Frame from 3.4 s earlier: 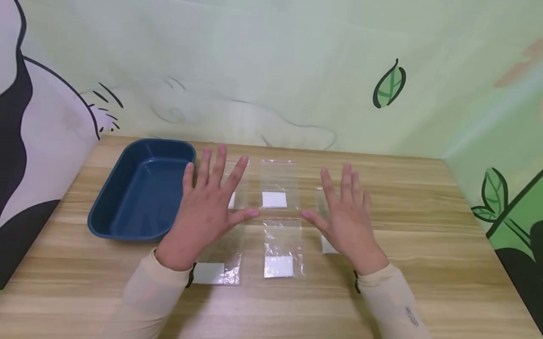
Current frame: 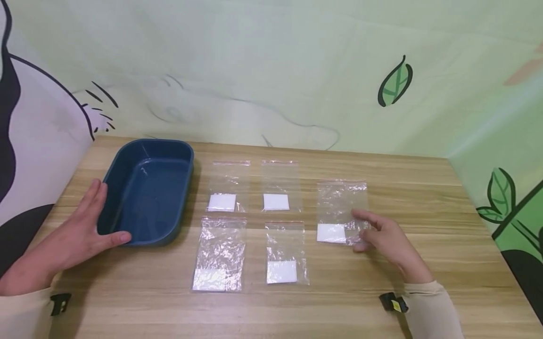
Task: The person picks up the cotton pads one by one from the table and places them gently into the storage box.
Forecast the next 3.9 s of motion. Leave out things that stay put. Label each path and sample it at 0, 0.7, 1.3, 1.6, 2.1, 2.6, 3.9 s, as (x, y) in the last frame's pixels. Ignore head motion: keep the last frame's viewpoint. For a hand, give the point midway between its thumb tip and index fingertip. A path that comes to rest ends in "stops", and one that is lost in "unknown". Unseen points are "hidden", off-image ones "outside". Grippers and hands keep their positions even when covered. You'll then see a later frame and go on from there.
clear zip bag with white cotton pad: (341, 214) (345, 208) (345, 211) (345, 212) (344, 211) (326, 203) (225, 177)
right hand: (347, 217) (351, 208) (351, 208) (351, 208) (352, 207) (334, 198) (238, 168)

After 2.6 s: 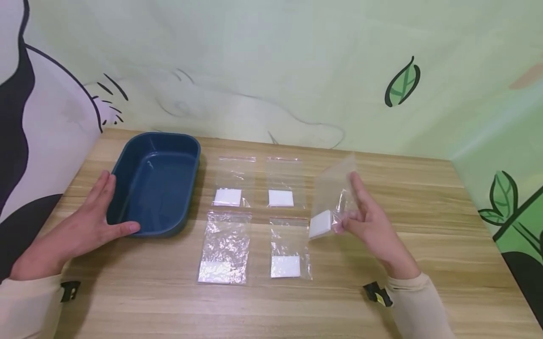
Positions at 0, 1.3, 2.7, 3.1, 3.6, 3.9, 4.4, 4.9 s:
clear zip bag with white cotton pad: (333, 200) (237, 171) (153, 185) (153, 185) (152, 185) (149, 186) (161, 187) (161, 187)
right hand: (339, 195) (246, 164) (166, 176) (167, 176) (171, 170) (168, 166) (169, 169) (239, 171)

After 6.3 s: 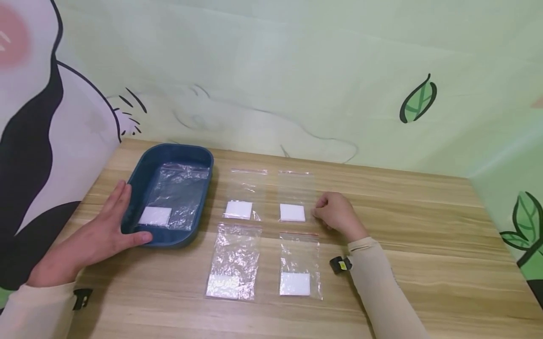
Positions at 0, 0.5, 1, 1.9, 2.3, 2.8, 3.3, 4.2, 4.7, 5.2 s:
clear zip bag with white cotton pad: (297, 197) (301, 194) (300, 194) (303, 196) (303, 193) (303, 192) (300, 188) (235, 173) (168, 176) (170, 190)
right hand: (309, 208) (311, 200) (303, 196) (307, 189) (308, 187) (310, 186) (308, 182) (250, 163) (189, 162) (181, 178)

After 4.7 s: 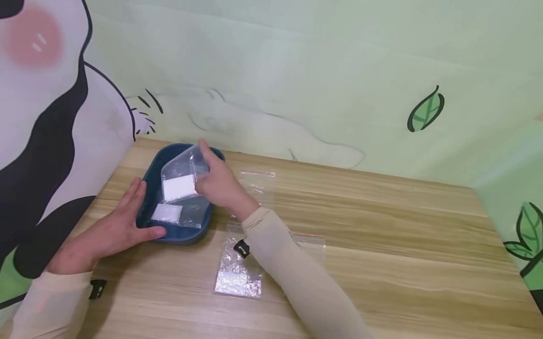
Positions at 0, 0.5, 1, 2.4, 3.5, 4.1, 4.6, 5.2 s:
clear zip bag with white cotton pad: (183, 174) (182, 188) (180, 195) (177, 192) (179, 192) (186, 194) stops
right hand: (203, 162) (193, 177) (189, 183) (188, 183) (178, 184) (223, 177) (269, 179) (299, 202)

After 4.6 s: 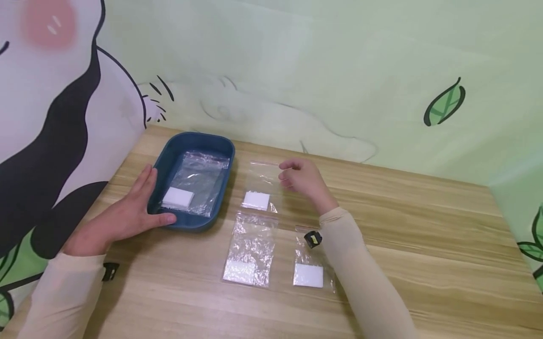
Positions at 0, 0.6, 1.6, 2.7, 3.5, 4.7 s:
clear zip bag with white cotton pad: (313, 260) (313, 260) (317, 256) (320, 245) (322, 228) (324, 208)
right hand: (278, 171) (308, 195) (322, 234) (314, 233) (316, 218) (324, 191)

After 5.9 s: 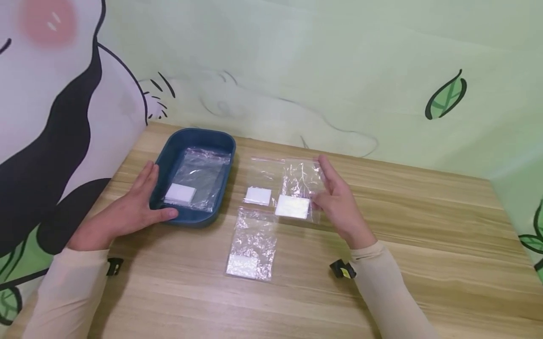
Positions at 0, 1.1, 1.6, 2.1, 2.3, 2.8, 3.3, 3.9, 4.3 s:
clear zip bag with white cotton pad: (300, 190) (225, 164) (197, 168) (191, 176) (190, 179) (187, 180) (190, 179) stops
right hand: (311, 174) (241, 152) (215, 156) (206, 165) (205, 167) (203, 166) (205, 165) (198, 169) (254, 170)

